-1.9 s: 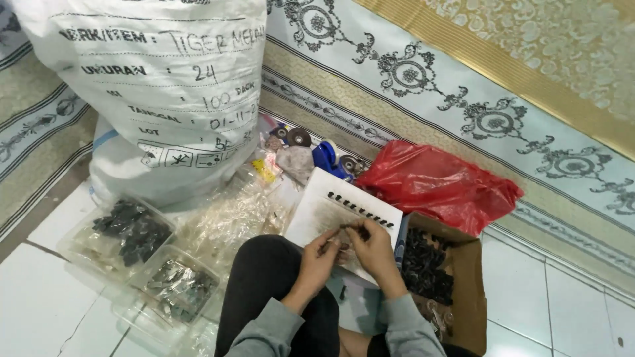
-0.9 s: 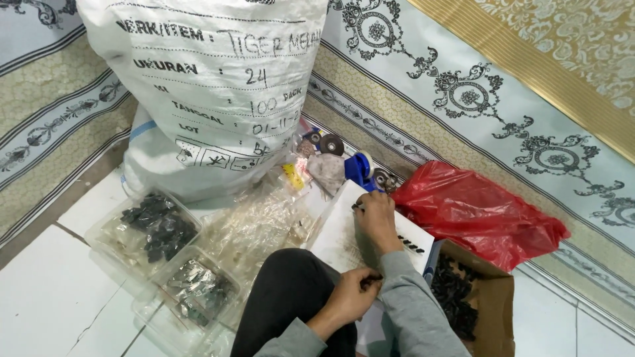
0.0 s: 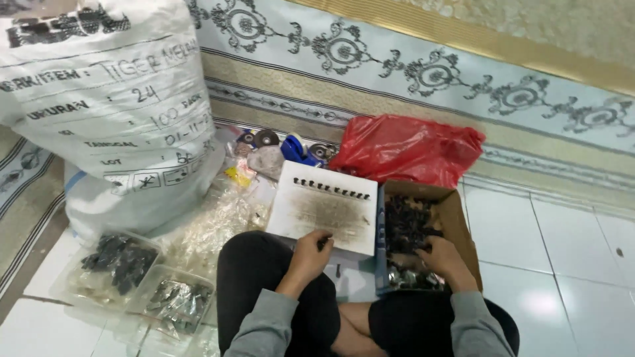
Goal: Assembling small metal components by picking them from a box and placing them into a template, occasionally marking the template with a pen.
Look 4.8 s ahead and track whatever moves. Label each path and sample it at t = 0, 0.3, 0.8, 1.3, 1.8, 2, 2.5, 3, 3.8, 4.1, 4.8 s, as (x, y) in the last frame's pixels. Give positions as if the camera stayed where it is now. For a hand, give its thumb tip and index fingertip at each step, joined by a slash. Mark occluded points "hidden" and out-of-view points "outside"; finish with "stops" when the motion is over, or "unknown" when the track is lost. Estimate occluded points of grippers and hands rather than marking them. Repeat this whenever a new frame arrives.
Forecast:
small black clip component: hidden hidden hidden hidden hidden hidden (417, 260) (360, 244) (360, 245) (359, 246) (361, 224)
small dark metal tool: (322, 242) (359, 259) hidden hidden hidden hidden hidden (353, 241) (354, 250) (354, 252) (344, 248)
left hand: (331, 239)/(329, 234) (364, 260)/(366, 253) (411, 245)/(412, 246) (399, 238)/(401, 242) (419, 251)/(421, 247) (411, 259)/(410, 255) (408, 260)/(411, 256) (351, 242)/(354, 235) (356, 243)/(359, 238) (356, 247)/(360, 243) (353, 249)/(354, 241)
right hand: (418, 250)/(421, 248) (414, 268)/(418, 263) (419, 267)/(417, 268) (423, 260)/(419, 262) (427, 248)/(424, 251) (420, 259)/(417, 263) (418, 262)/(414, 259) (363, 246)/(360, 249) (363, 247)/(361, 249) (361, 250)/(359, 250) (364, 225)/(363, 222)

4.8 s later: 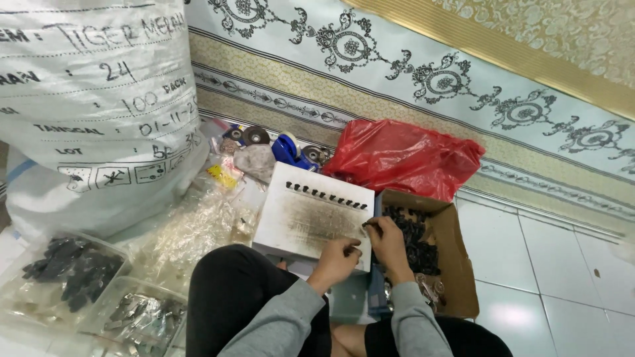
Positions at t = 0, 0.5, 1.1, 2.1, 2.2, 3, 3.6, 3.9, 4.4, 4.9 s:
left hand: (359, 251)/(359, 242) (358, 250)/(358, 245) (411, 277)/(411, 281) (409, 258)/(415, 260) (405, 255)/(403, 253) (402, 248)/(401, 247) (399, 247)/(403, 250) (405, 253)/(409, 247) (402, 249)/(399, 243) (399, 257)/(400, 254)
right hand: (369, 226)/(368, 223) (365, 227)/(365, 221) (410, 273)/(412, 279) (415, 263)/(408, 268) (411, 262)/(404, 267) (426, 265)/(422, 263) (421, 264)/(418, 256) (412, 259)/(405, 257) (401, 250)/(395, 260) (406, 262)/(400, 267)

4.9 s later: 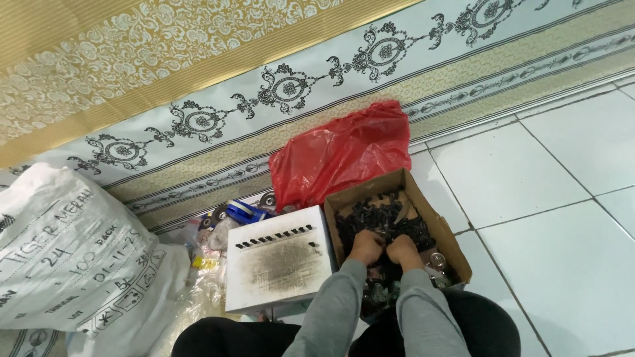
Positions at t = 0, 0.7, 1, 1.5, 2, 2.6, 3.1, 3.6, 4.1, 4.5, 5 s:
small black clip component: hidden hidden hidden hidden hidden hidden hidden hidden (387, 238) (381, 240) (377, 255)
left hand: (382, 246)/(384, 241) (383, 247)/(384, 242) (382, 245)/(381, 243) (371, 248)/(374, 257) (368, 251)/(374, 258) (366, 251)/(369, 259) (368, 249)/(372, 260) (367, 247)/(371, 250) (386, 238)/(385, 240) (381, 240)/(383, 240) (379, 258)/(379, 255)
right hand: (393, 247)/(393, 254) (395, 249)/(394, 254) (392, 248)/(392, 255) (400, 247)/(399, 251) (401, 252)/(399, 256) (389, 239)/(386, 248) (395, 248)/(391, 253) (400, 251)/(397, 256) (389, 240)/(393, 240) (383, 243)/(383, 240) (379, 259)/(376, 254)

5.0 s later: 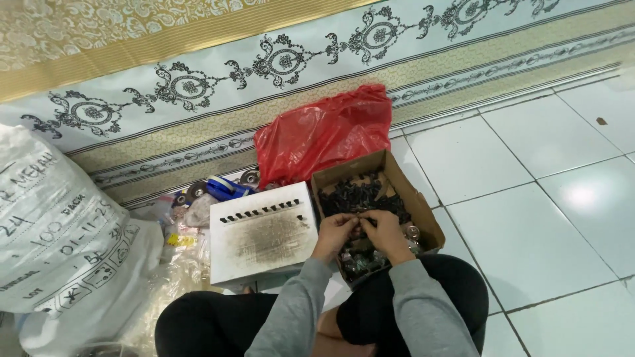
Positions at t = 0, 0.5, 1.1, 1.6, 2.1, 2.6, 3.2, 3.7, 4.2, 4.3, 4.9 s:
small black clip component: (358, 216) (354, 219) (363, 221) (359, 220) (325, 229) (256, 226) (255, 230) (274, 235) (287, 223) (288, 216) (296, 213)
small dark metal tool: hidden hidden hidden hidden (279, 233) (249, 230) hidden hidden (269, 252) stops
left hand: (359, 219)/(359, 218) (352, 223)/(353, 219) (354, 226)/(356, 222) (349, 229)/(351, 223) (274, 235)/(280, 224) (246, 232)/(248, 223) (251, 233)/(252, 226) (269, 236)/(270, 231) (275, 250)/(276, 235) (274, 248)/(275, 237) (272, 250)/(274, 240)
right hand: (361, 218)/(358, 214) (356, 220)/(353, 217) (368, 223)/(367, 222) (365, 223)/(363, 218) (326, 233)/(329, 224) (261, 228)/(262, 224) (261, 233)/(261, 232) (281, 239)/(280, 237) (290, 223)/(291, 219) (290, 218)/(290, 215) (299, 219)/(298, 215)

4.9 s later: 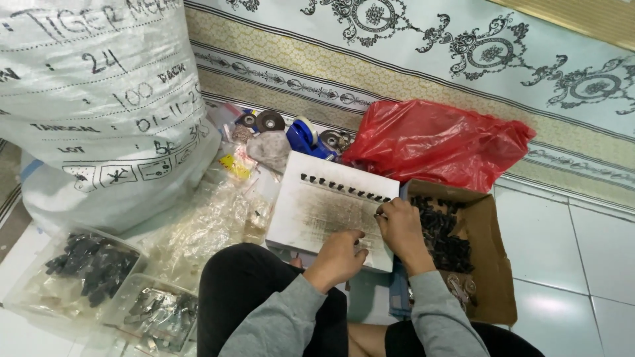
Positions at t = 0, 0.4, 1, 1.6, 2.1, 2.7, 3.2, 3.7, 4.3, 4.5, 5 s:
small black clip component: hidden hidden hidden hidden hidden hidden hidden (413, 260) (348, 252) (347, 255) (352, 256)
small dark metal tool: (357, 244) (359, 245) (406, 264) hidden hidden hidden hidden (387, 256) (340, 263) (341, 266) (345, 271)
left hand: (365, 249)/(362, 235) (366, 248)/(361, 234) (417, 262)/(421, 254) (427, 243)/(428, 245) (427, 244)/(422, 246) (435, 249)/(434, 244) (444, 250)/(443, 251) (386, 258)/(392, 248) (341, 254)/(347, 244) (343, 259)/(349, 247) (347, 259)/(353, 252)
right hand: (379, 219)/(381, 215) (393, 220)/(394, 214) (442, 280)/(444, 277) (449, 260)/(443, 255) (448, 257)/(441, 260) (440, 248)/(434, 250) (443, 260)/(438, 260) (419, 263)/(412, 259) (353, 258)/(353, 253) (353, 260)/(351, 257) (356, 264)/(353, 261)

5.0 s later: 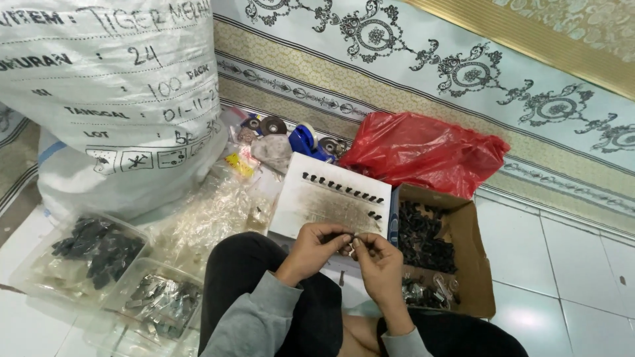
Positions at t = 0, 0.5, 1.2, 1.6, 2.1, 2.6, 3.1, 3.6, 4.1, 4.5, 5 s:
small black clip component: (353, 236) (354, 239) (353, 244) (358, 245) (359, 247) (361, 245) (372, 221) (364, 212) stops
small dark metal tool: (347, 248) hidden hidden hidden hidden hidden (335, 243) (341, 246) (341, 246) (341, 244) hidden
left hand: (349, 238)/(354, 232) (349, 236)/(353, 230) (352, 242)/(355, 239) (355, 245)/(359, 240) (354, 247)/(361, 243) (358, 247)/(361, 245) (347, 240)/(345, 218) (347, 249)/(345, 236) (348, 247)/(345, 235) (349, 244)/(347, 233) (415, 252)/(416, 244)
right hand: (356, 243)/(354, 241) (357, 245)/(355, 243) (356, 250)/(354, 252) (359, 253)/(356, 252) (362, 250)/(360, 249) (363, 249)/(359, 248) (374, 224)/(377, 219) (368, 215)/(369, 213) (368, 218)/(369, 211) (417, 235)/(420, 229) (417, 268)/(417, 264)

